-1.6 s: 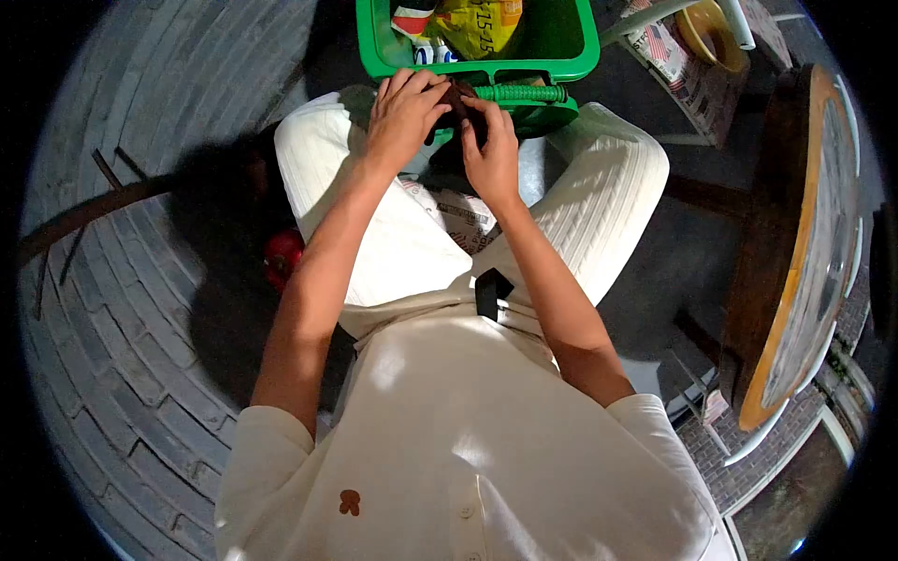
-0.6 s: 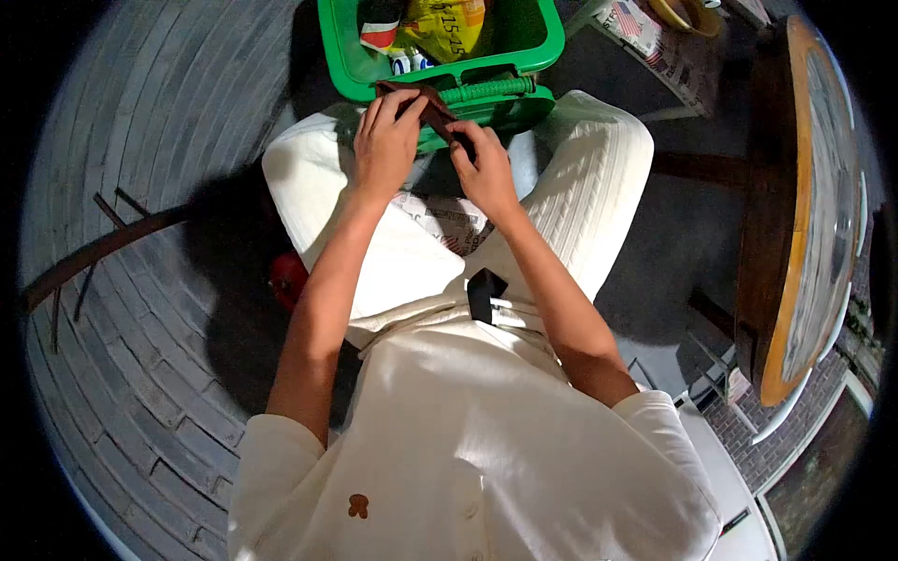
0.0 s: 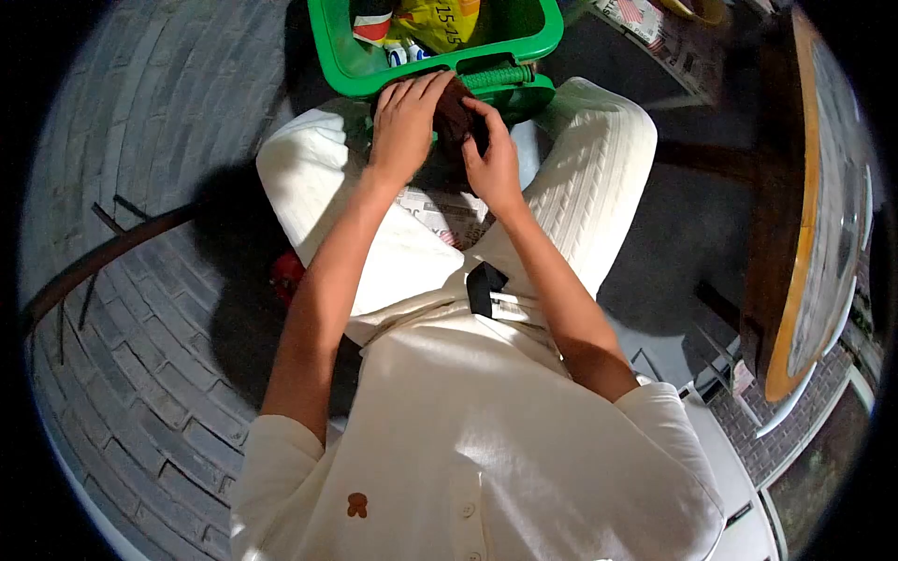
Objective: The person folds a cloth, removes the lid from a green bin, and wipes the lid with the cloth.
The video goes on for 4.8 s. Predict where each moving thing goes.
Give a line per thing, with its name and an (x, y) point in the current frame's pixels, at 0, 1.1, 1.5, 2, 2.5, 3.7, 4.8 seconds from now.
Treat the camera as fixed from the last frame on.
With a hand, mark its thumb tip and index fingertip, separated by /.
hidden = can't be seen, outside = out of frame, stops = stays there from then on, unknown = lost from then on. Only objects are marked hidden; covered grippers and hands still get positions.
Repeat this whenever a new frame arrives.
dark brown cloth: (453, 118) (447, 133) (461, 130) (455, 125) (464, 144) (478, 136) (402, 161)
left hand: (432, 103)/(450, 68) (427, 107)/(428, 84) (443, 109)/(455, 77) (425, 102)/(442, 79) (445, 99)/(452, 74) (457, 106)/(467, 83) (363, 128)/(365, 116)
right hand: (470, 131)/(471, 99) (475, 136)/(471, 122) (486, 143)/(488, 127) (473, 141)/(475, 124) (477, 140)/(475, 128) (491, 161)/(490, 137) (406, 181)/(401, 161)

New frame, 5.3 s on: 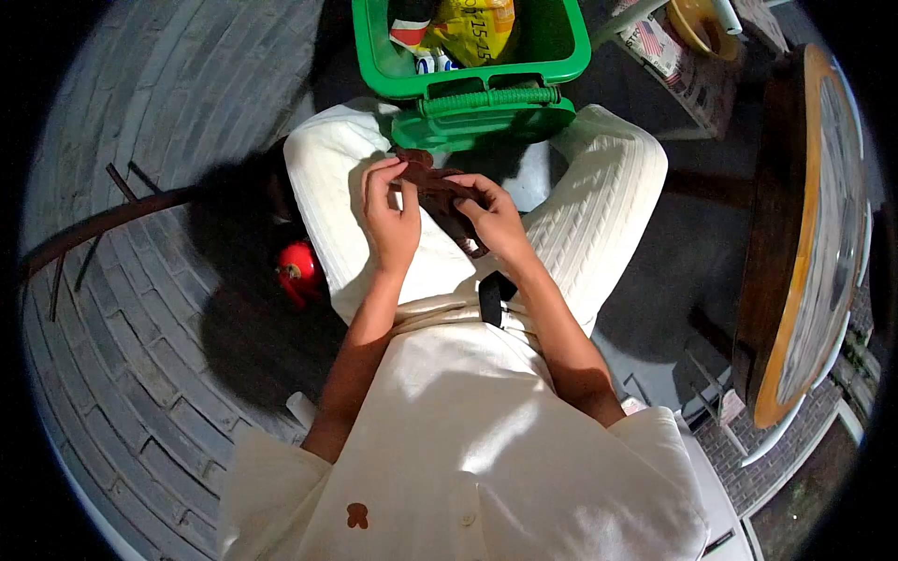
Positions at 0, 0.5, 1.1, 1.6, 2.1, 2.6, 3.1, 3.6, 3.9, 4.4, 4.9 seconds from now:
dark brown cloth: (441, 196) (442, 164) (453, 158) (459, 158) (475, 157) (477, 159) (473, 140) (494, 152) (489, 154) (495, 165) (530, 148)
left hand: (404, 177)/(404, 163) (431, 97)/(432, 86) (442, 111)/(447, 88) (452, 116)/(452, 98) (463, 111)/(457, 81) (458, 116)/(459, 94) (446, 73)/(445, 60) (476, 99)/(481, 86) (482, 103)/(483, 84) (478, 98)/(476, 88) (526, 94)/(527, 79)
right hand: (455, 205)/(445, 182) (449, 152)/(440, 142) (462, 156)/(453, 149) (469, 163)/(459, 151) (487, 166)/(478, 153) (494, 167)/(485, 151) (495, 142)/(490, 115) (506, 158)/(505, 136) (505, 169)/(503, 145) (521, 168)/(509, 145) (541, 154)/(545, 129)

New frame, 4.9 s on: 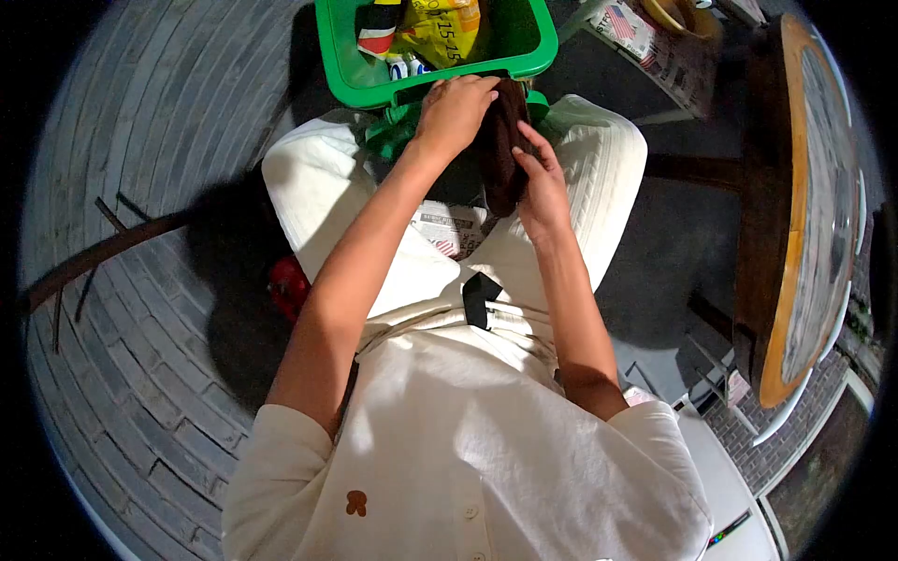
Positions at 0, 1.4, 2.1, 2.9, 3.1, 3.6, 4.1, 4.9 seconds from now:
dark brown cloth: (502, 146) (514, 138) (451, 152) (391, 172) (355, 183) (487, 171) (490, 166) (520, 202)
green bin: (436, 36) (436, 36) (425, 44) (414, 62) (396, 67) (373, 66) (393, 56) (425, 7)
green bin lid: (400, 135) (400, 135) (418, 146) (405, 166) (322, 148) (333, 165) (347, 155) (402, 87)
left hand: (494, 91)/(494, 77) (508, 97)/(513, 74) (453, 130)/(475, 108) (370, 161)/(388, 139) (322, 162)/(336, 140) (344, 132)/(330, 128) (341, 143)/(347, 147) (465, 65)/(452, 76)
right hand: (513, 150)/(517, 124) (505, 164)/(506, 137) (425, 195)/(417, 173) (401, 217)/(391, 191) (375, 215)/(357, 192) (544, 168)/(533, 143) (530, 153)/(520, 131) (552, 188)/(558, 155)

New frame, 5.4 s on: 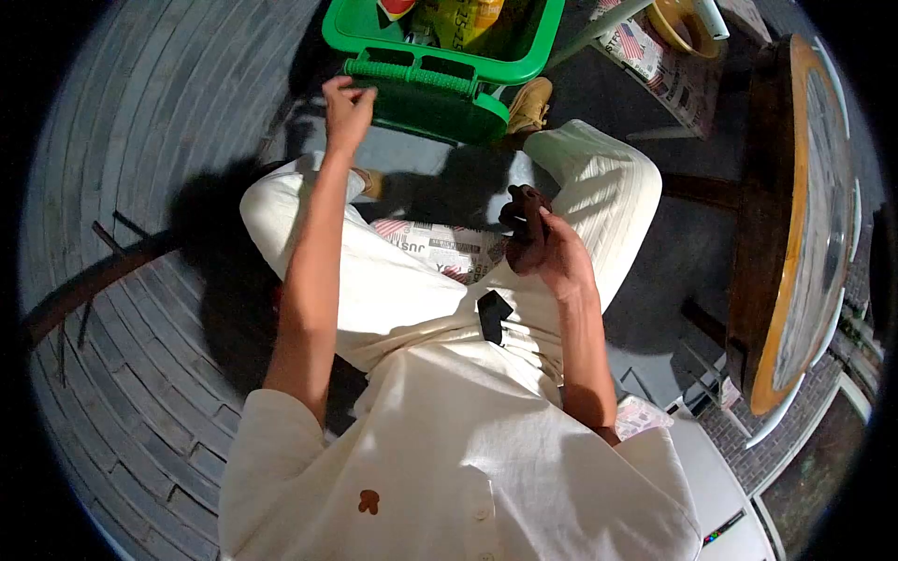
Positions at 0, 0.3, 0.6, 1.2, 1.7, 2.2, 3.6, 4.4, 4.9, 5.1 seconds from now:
dark brown cloth: (526, 227) (515, 189) (540, 175) (527, 130) (503, 183) (500, 133) (494, 217) (600, 195) (584, 148) (588, 119)
green bin lid: (427, 109) (427, 109) (423, 104) (421, 104) (408, 148) (398, 110) (336, 217) (437, 229) (519, 34) outside
left hand: (373, 88)/(353, 83) (465, 128)/(464, 124) (516, 105)/(497, 106) (384, 168)/(381, 149) (348, 194)/(344, 189) (354, 169)/(365, 182) (221, 275)/(235, 254) (272, 237)/(305, 222) (136, 174)/(237, 96) (171, 7)/outside
right hand: (544, 209)/(523, 204) (542, 180)/(531, 166) (553, 165)/(550, 146) (507, 132)/(529, 108) (486, 155)/(489, 137) (480, 104)/(480, 87) (478, 157)/(469, 168) (579, 138)/(570, 140) (630, 82)/(604, 79) (645, 50)/(618, 39)

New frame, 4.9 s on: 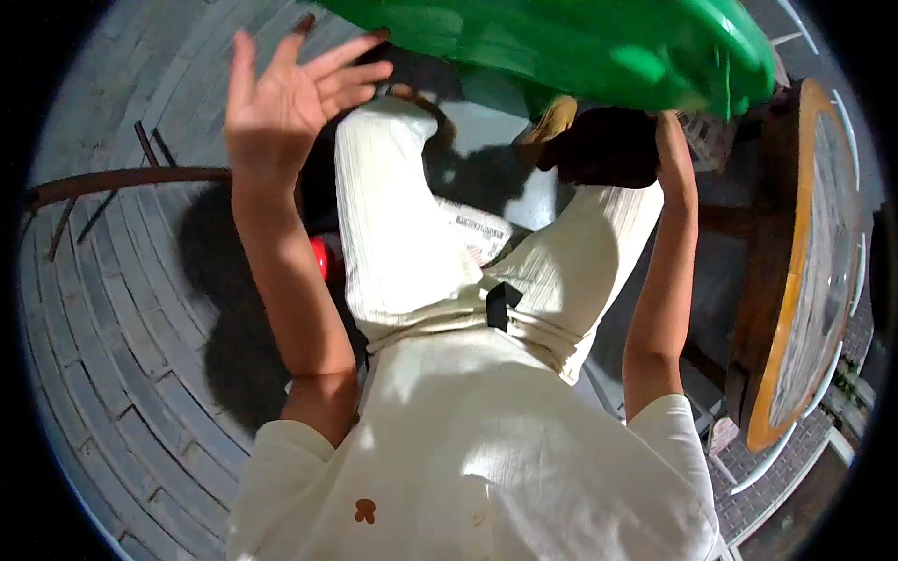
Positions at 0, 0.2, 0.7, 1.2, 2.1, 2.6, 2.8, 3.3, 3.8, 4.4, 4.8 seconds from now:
dark brown cloth: (606, 147) (612, 123) (606, 119) (612, 130) (642, 238) (445, 233) (424, 162) (428, 145) (406, 178) (439, 190) (426, 165)
green bin lid: (561, 42) outside outside outside (464, 196) (458, 190) (460, 191) (456, 189) (466, 186) (473, 191) (482, 203)
left hand: (233, 42)/(338, 16) outside outside outside (351, 135)/(365, 140) (342, 150)/(348, 153) (347, 162)/(351, 155) (384, 181)/(360, 134) (396, 196)/(382, 140) (373, 184)/(367, 143) (366, 200)/(369, 170)
right hand: (651, 90)/(629, 90) (664, 64)/(644, 59) (654, 60)/(635, 57) (659, 88)/(630, 80) (676, 222)/(673, 203) (457, 183)/(450, 171) (415, 126)/(435, 90) (413, 114)/(402, 85) (402, 193)/(381, 173) (399, 238)/(370, 227) (414, 181)/(388, 167)

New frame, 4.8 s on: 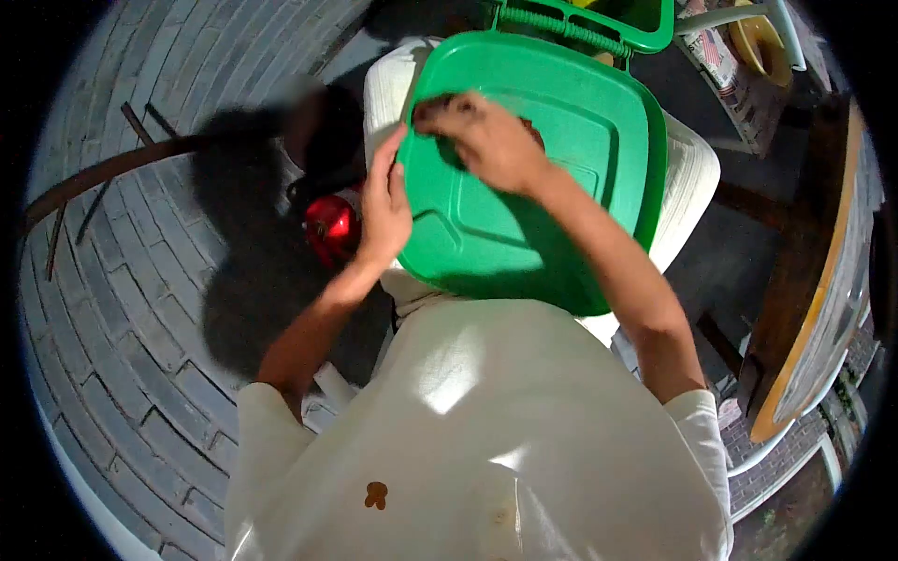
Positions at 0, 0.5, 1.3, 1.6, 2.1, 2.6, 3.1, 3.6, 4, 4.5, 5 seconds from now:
dark brown cloth: (470, 126) (501, 177) (472, 110) (480, 138) (490, 135) (493, 69) (509, 93) (506, 74) (500, 95) (498, 70) (497, 57)
left hand: (399, 165)/(402, 130) (462, 223)/(475, 198) (437, 137)/(440, 106) (441, 176)/(448, 135) (438, 177)/(453, 137) (468, 94)/(469, 61) (490, 93)/(495, 68) (485, 74)/(494, 43) (461, 115)/(465, 88) (473, 79)/(472, 56) (473, 82)/(469, 50)
right hand: (455, 144)/(425, 127) (497, 240)/(483, 208) (480, 130)/(458, 112) (487, 163)/(465, 139) (486, 167)/(472, 142) (504, 87)/(494, 74) (524, 107)/(503, 83) (514, 82)/(509, 62) (495, 131)/(487, 92) (499, 79)/(489, 51) (494, 71)/(487, 55)

